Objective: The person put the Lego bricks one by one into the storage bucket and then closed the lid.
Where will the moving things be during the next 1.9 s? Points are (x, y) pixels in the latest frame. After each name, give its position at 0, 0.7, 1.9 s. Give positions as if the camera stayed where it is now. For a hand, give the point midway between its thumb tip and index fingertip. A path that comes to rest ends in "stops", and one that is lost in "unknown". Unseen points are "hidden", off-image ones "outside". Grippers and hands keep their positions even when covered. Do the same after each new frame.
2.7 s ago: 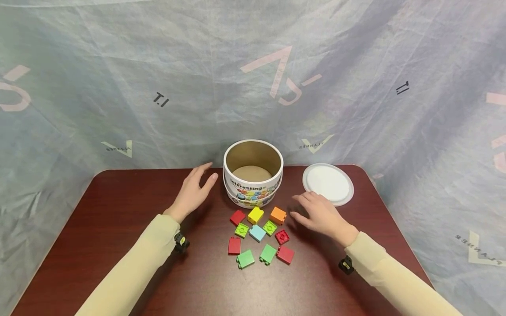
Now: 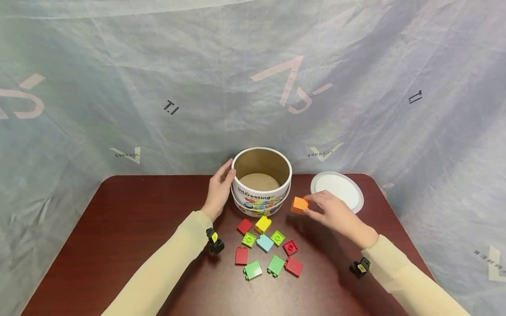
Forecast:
orange Lego brick: (300, 205) (305, 175) (267, 158)
right hand: (305, 207) (312, 178) (272, 158)

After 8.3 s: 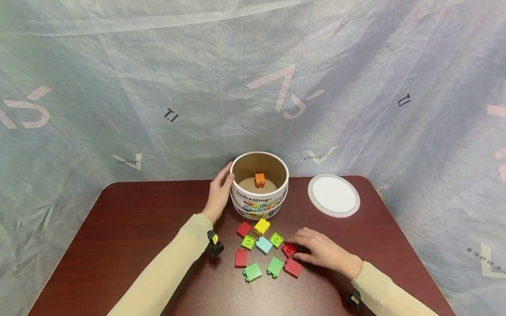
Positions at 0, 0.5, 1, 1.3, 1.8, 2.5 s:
small square red Lego brick: (289, 249) (289, 249) (292, 245) (293, 236) (292, 212) (282, 178)
right hand: (290, 251) (291, 251) (295, 246) (296, 237) (295, 215) (286, 181)

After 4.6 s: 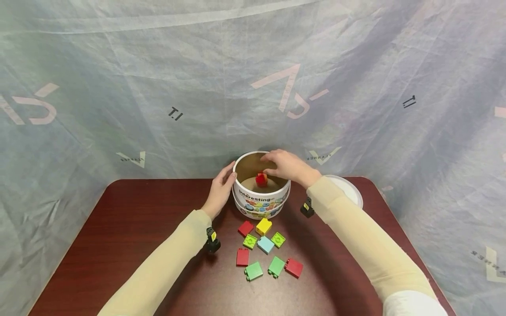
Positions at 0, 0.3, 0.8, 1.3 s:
right hand: (264, 167) (267, 168) (275, 173) unknown

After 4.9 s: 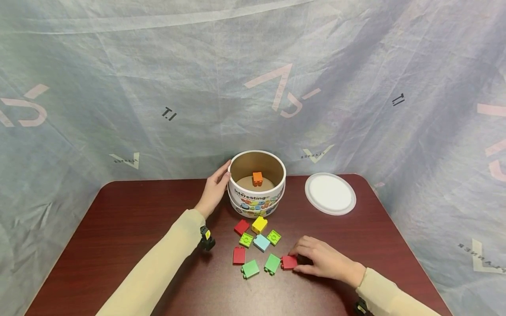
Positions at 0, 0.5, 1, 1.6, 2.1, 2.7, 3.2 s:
tall red Lego brick: (289, 262) (291, 252) (292, 231) (285, 205) (276, 189) (266, 173) (263, 165)
right hand: (293, 264) (295, 254) (296, 234) (288, 208) (280, 192) (271, 176) (267, 167)

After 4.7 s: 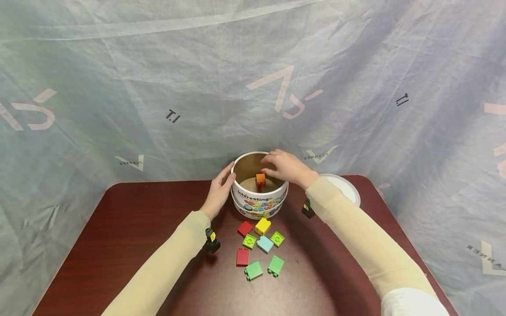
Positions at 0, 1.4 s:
right hand: (263, 168) (281, 191)

